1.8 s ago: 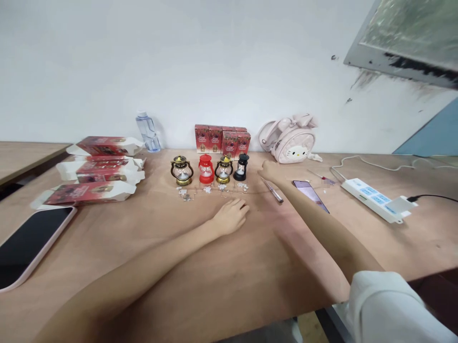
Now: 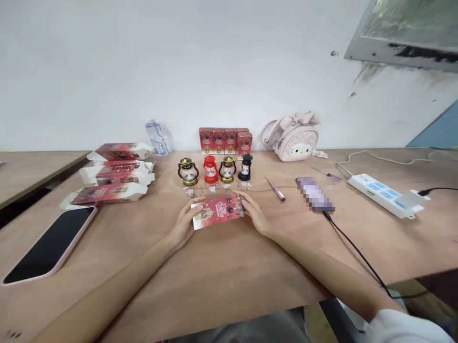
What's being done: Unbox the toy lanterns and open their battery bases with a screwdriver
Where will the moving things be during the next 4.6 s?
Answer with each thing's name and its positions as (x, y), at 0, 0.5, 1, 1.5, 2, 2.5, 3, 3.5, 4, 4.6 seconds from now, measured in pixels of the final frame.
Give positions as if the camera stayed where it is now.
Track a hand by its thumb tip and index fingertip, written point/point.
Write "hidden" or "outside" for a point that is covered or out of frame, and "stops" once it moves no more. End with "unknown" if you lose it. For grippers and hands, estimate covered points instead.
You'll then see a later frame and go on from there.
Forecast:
left hand: (206, 205)/(206, 199) (206, 207)/(205, 198) (201, 206)/(205, 195) (220, 225)/(210, 199) (220, 229)/(212, 205) (219, 230)/(212, 205) (218, 230)/(208, 205) (208, 217)/(199, 199) (210, 217)/(200, 199) (215, 226)/(206, 203)
right hand: (242, 199)/(233, 192) (243, 212)/(234, 196) (236, 222)/(234, 200) (245, 202)/(241, 192) (245, 209)/(241, 200) (245, 213)/(240, 201) (252, 210)/(251, 201) (245, 202)/(243, 199) (250, 205)/(247, 211) (239, 214)/(241, 216)

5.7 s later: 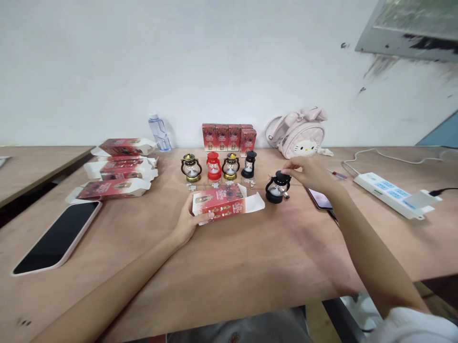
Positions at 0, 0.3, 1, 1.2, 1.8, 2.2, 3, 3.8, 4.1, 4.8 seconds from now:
red lantern box: (220, 203) (226, 207) (220, 208) (221, 210) (223, 210) (223, 211) (233, 223) (236, 204) stops
left hand: (215, 214)/(206, 195) (221, 222)/(212, 197) (217, 227)/(213, 212) (216, 226)/(213, 211) (217, 228)/(216, 214) (217, 227)/(219, 214) (229, 254)/(227, 236) (224, 228)/(226, 226) (227, 227)/(220, 229) (229, 239)/(223, 243)
right hand: (282, 171)/(285, 174) (283, 174)/(284, 176) (267, 186)/(280, 165) (274, 183)/(277, 173) (284, 183)/(285, 179) (290, 201)/(282, 208) (237, 223)/(239, 211) (250, 207)/(244, 198) (246, 206)/(239, 202) (249, 202)/(245, 195)

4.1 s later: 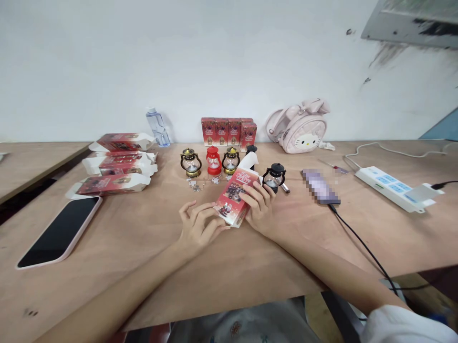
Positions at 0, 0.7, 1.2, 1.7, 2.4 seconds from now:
left hand: (227, 221)/(220, 223) (229, 233)/(223, 237) (222, 219)/(220, 206) (217, 219)/(219, 212) (213, 221)/(221, 217)
right hand: (246, 201)/(239, 196) (249, 196)/(245, 189) (245, 199)/(240, 195) (250, 200)/(240, 193) (253, 197)/(245, 187)

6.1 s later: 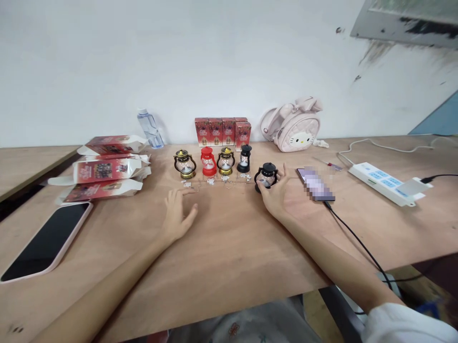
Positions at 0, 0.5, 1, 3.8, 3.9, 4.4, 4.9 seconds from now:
black toy lantern: (266, 178) (227, 205) (219, 212) (218, 211) (219, 211) (204, 207) (199, 209)
left hand: (195, 204)/(194, 193) (222, 223)/(220, 203) (206, 208)/(210, 208) (212, 215)/(205, 211) (209, 213)/(206, 212) (206, 218)/(190, 205) (211, 224)/(211, 210)
right hand: (259, 182)/(283, 165) (225, 218)/(241, 199) (243, 196)/(243, 189) (240, 194)/(237, 200) (238, 194)/(236, 200) (259, 181)/(257, 184) (258, 180)/(256, 177)

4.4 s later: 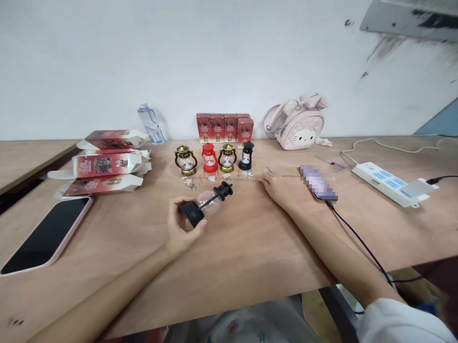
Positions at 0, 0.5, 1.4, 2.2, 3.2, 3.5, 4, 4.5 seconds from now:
black toy lantern: (205, 204) (200, 206) (203, 210) (199, 207) (200, 209) (203, 214) stops
small white battery cover: hidden (206, 221) (219, 216) (212, 210) (212, 214) (214, 219) (216, 222) (216, 223)
left hand: (207, 215)/(191, 201) (212, 221)/(213, 207) (217, 216)/(224, 201) (207, 209)/(212, 195) (207, 210)/(212, 201) (213, 213)/(217, 204) (212, 214)/(216, 210) (212, 215)/(216, 211)
right hand: (261, 178)/(259, 182) (260, 178)/(258, 174) (221, 221)/(220, 223) (252, 180)/(252, 181) (231, 206)/(229, 206) (219, 214)/(217, 217) (220, 217)/(220, 222) (222, 219)/(220, 224)

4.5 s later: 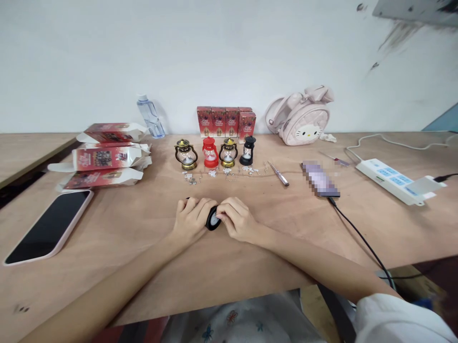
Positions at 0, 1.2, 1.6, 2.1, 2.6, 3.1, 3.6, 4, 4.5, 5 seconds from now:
black toy lantern: (203, 212) (198, 204) (198, 204) (200, 207) stops
small white battery cover: (215, 218) (256, 170) stops
left hand: (212, 210)/(215, 206) (203, 204)/(208, 197) (204, 203)/(208, 197) (212, 204)/(212, 199) stops
right hand: (221, 214)/(219, 219) (261, 171)/(260, 170) (259, 170)/(261, 170) (214, 212)/(217, 214) (215, 215)/(216, 218) (216, 214)/(217, 218) stops

